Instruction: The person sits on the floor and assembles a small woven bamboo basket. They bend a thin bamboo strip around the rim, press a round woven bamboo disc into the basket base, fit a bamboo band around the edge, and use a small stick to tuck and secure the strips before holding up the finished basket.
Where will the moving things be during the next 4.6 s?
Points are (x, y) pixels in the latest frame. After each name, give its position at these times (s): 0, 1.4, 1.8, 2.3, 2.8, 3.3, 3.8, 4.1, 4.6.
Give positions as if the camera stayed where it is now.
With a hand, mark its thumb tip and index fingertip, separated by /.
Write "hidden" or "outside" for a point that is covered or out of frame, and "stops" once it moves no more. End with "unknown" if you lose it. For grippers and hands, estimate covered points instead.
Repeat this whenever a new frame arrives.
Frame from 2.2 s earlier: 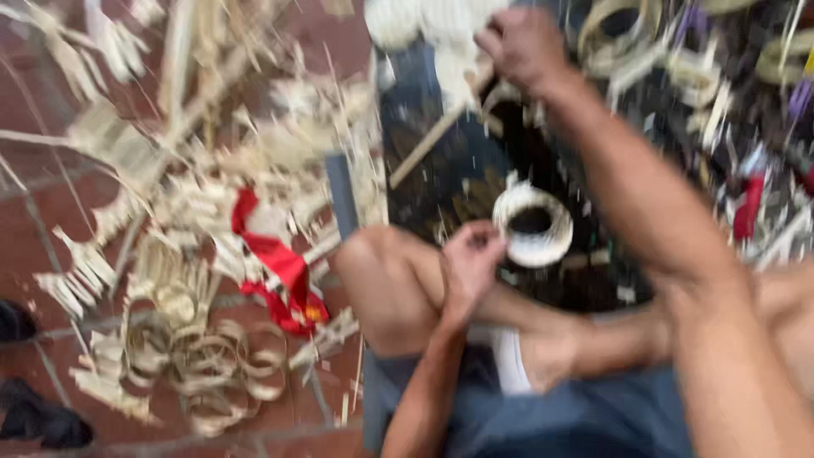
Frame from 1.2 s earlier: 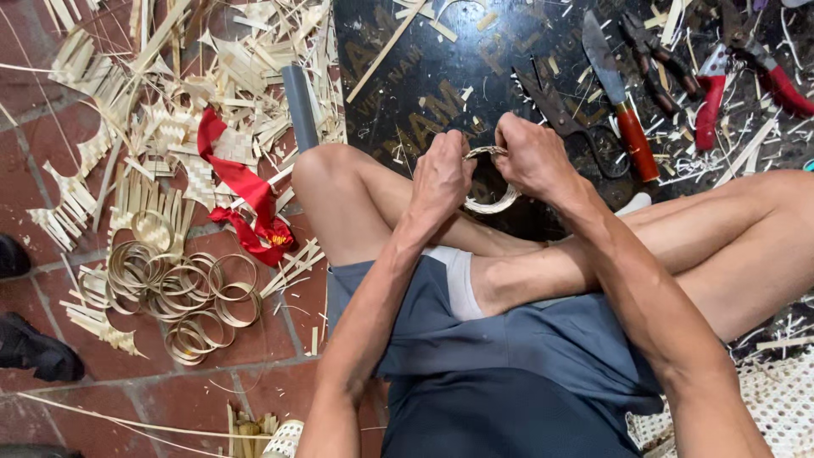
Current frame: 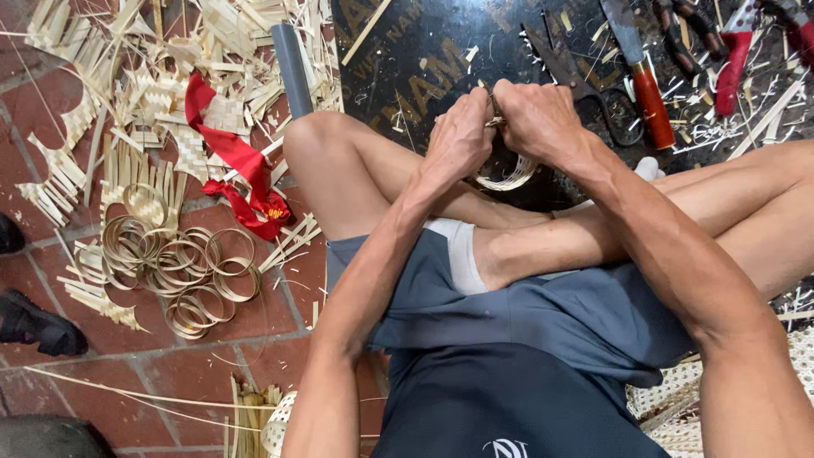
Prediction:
small woven bamboo basket: (504, 155) (502, 132) (502, 103) (505, 93) (501, 101) (499, 97) (497, 105) (498, 107) (487, 108)
left hand: (484, 126)/(479, 109) (485, 150)/(470, 137) (485, 139)/(469, 116) (486, 128)/(469, 109) (489, 135)/(463, 94) (469, 101)/(463, 81) (491, 63)/(481, 64) (490, 73)/(482, 67) (474, 76)/(464, 71)
right hand: (507, 118)/(512, 107) (532, 147)/(546, 135) (527, 136)/(547, 128) (521, 126)/(547, 117) (519, 118)/(541, 112) (518, 87)/(531, 83) (507, 80)/(516, 68) (508, 80)/(518, 69) (489, 12)/(496, 11)

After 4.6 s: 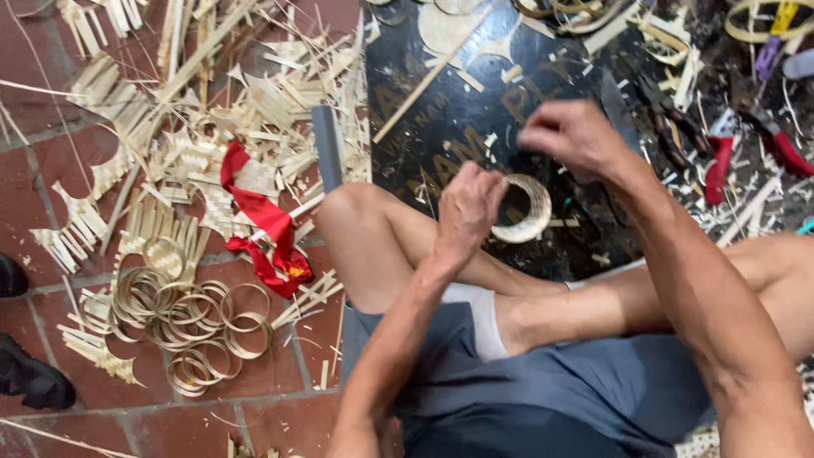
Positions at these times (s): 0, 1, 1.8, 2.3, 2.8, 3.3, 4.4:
small woven bamboo basket: (518, 209) (498, 199) (515, 206) (515, 206) (516, 204) (516, 204) (526, 208)
round woven bamboo disc: hidden (527, 32) (520, 211) (517, 205) (519, 204) (519, 203) (525, 209)
left hand: (507, 182)/(498, 177) (450, 185)/(449, 171) (482, 202)/(483, 186) (483, 200)/(483, 184) (484, 198)/(484, 182) (482, 198)/(484, 182) (489, 200)/(490, 183)
right hand: (521, 131)/(525, 128) (562, 18)/outside (544, 217)/(546, 201) (540, 212)/(545, 194) (543, 213)/(547, 195) (542, 211)/(547, 193) (550, 223)/(561, 209)

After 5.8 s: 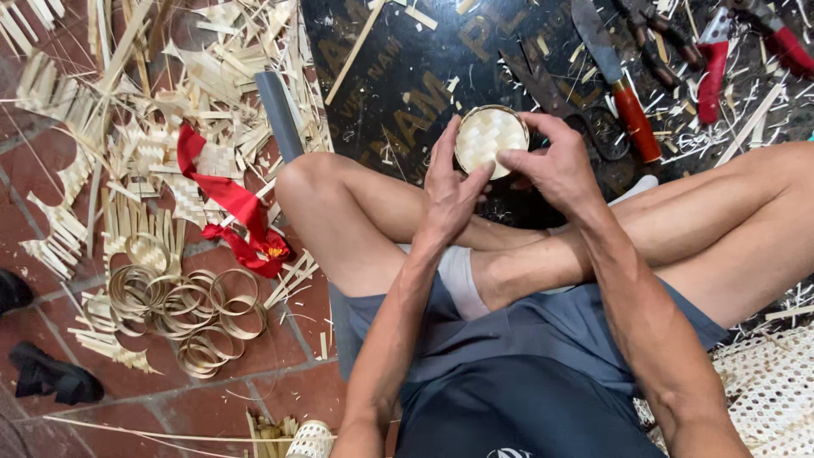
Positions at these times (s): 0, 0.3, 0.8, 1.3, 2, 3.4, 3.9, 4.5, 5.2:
left hand: (486, 165)/(452, 116) (490, 159)/(461, 118) (497, 164)/(461, 135) (481, 127)/(456, 97) (485, 128)/(474, 103) (481, 131)/(472, 106) stops
right hand: (503, 156)/(515, 121) (502, 145)/(520, 119) (506, 136)/(522, 111) (494, 124)/(492, 104) (491, 119)/(488, 102) (501, 120)/(486, 109) (503, 117)/(488, 108) (494, 120)/(484, 108) (493, 119)/(483, 110)

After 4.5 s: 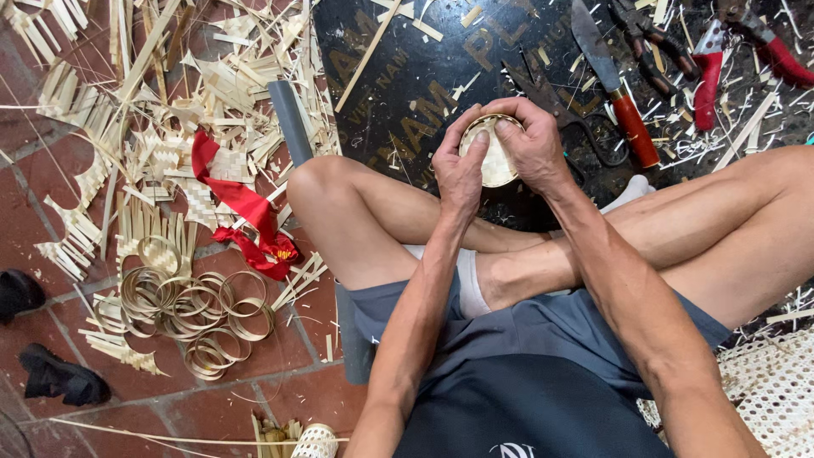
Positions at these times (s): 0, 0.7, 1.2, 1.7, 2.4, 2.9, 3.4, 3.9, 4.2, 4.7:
small woven bamboo basket: (493, 150) (493, 151) (488, 142) (489, 142) (490, 130) (500, 142) (511, 156) (511, 141) (522, 143) (467, 165)
round woven bamboo disc: (493, 153) (493, 152) (487, 147) (488, 142) (490, 130) (489, 145) (505, 152) (512, 142) (538, 122) (479, 87)
thin bamboo strip: hidden hidden hidden hidden hidden hidden hidden (508, 128) (494, 144) (542, 76)
left hand: (485, 135)/(477, 110) (481, 134)/(476, 110) (478, 122)/(477, 99) (477, 102)/(481, 96) (467, 80)/(481, 91) (467, 106)/(487, 108) (485, 129)/(483, 126) (476, 136)/(479, 116) (481, 133)/(483, 113) (433, 152)/(435, 135)
right hand: (498, 124)/(489, 114) (497, 124)/(487, 115) (482, 110)/(485, 105) (495, 111)/(499, 101) (548, 90)/(542, 88) (485, 174)/(497, 167) (528, 167)/(520, 157) (508, 189)/(502, 172) (495, 221)/(488, 199) (570, 158)/(562, 122)

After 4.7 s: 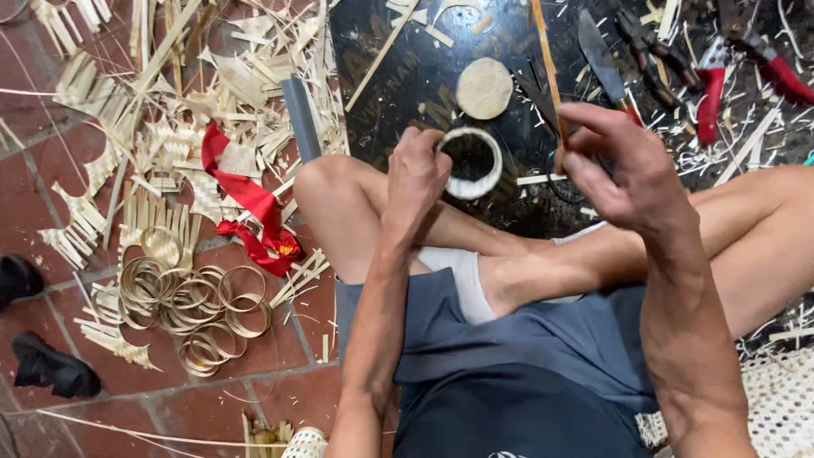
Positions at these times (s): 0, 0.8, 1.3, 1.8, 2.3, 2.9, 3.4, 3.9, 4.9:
small woven bamboo basket: (471, 163) (497, 167) (503, 162) stops
thin bamboo strip: (548, 70) (555, 217) (571, 205) (620, 199) (535, 196) (514, 142) (517, 134) stops
left hand: (438, 150)/(441, 132) (472, 149)/(465, 146) (476, 154)/(469, 149) (478, 165)/(469, 146) (436, 177)/(450, 164) (505, 220)/(511, 208) (502, 207)/(516, 190) (513, 191)/(508, 189) (489, 207)/(508, 184)
right hand: (573, 152)/(566, 115) (528, 131)/(527, 125) (557, 114)/(557, 117) (690, 93)/(661, 101) (630, 121)/(597, 117) (548, 207)/(539, 196) (533, 207)/(532, 190) stops

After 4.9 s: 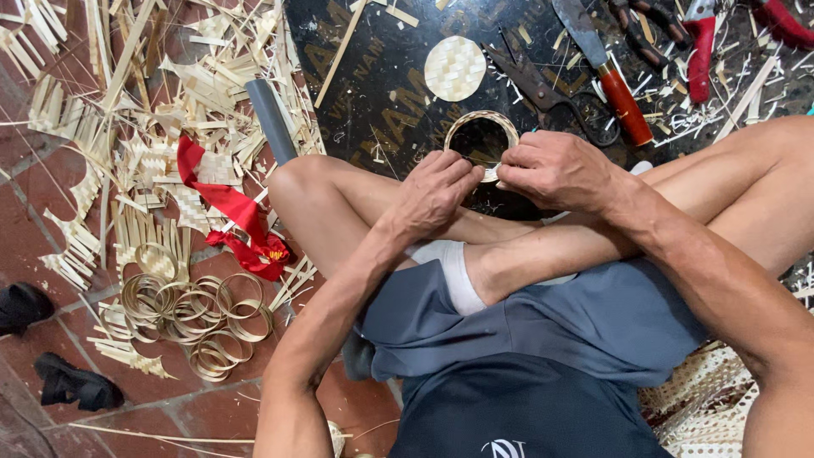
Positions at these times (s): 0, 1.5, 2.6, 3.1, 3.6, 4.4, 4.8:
small woven bamboo basket: (482, 145) (475, 147) (448, 238) (444, 236) (438, 229) stops
thin bamboo strip: (482, 116) (469, 120) (445, 221) (441, 217) (432, 204) (432, 205) (433, 215)
left hand: (466, 195)/(482, 169) (456, 193)/(469, 177) (441, 294)/(449, 269) (435, 293)/(445, 265) (430, 277)/(439, 255) (430, 275)/(438, 255) (430, 276)/(432, 257)
right hand: (509, 185)/(504, 173) (489, 168)/(489, 166) (484, 282)/(473, 270) (478, 277)/(472, 266) (478, 272)/(460, 253) stops

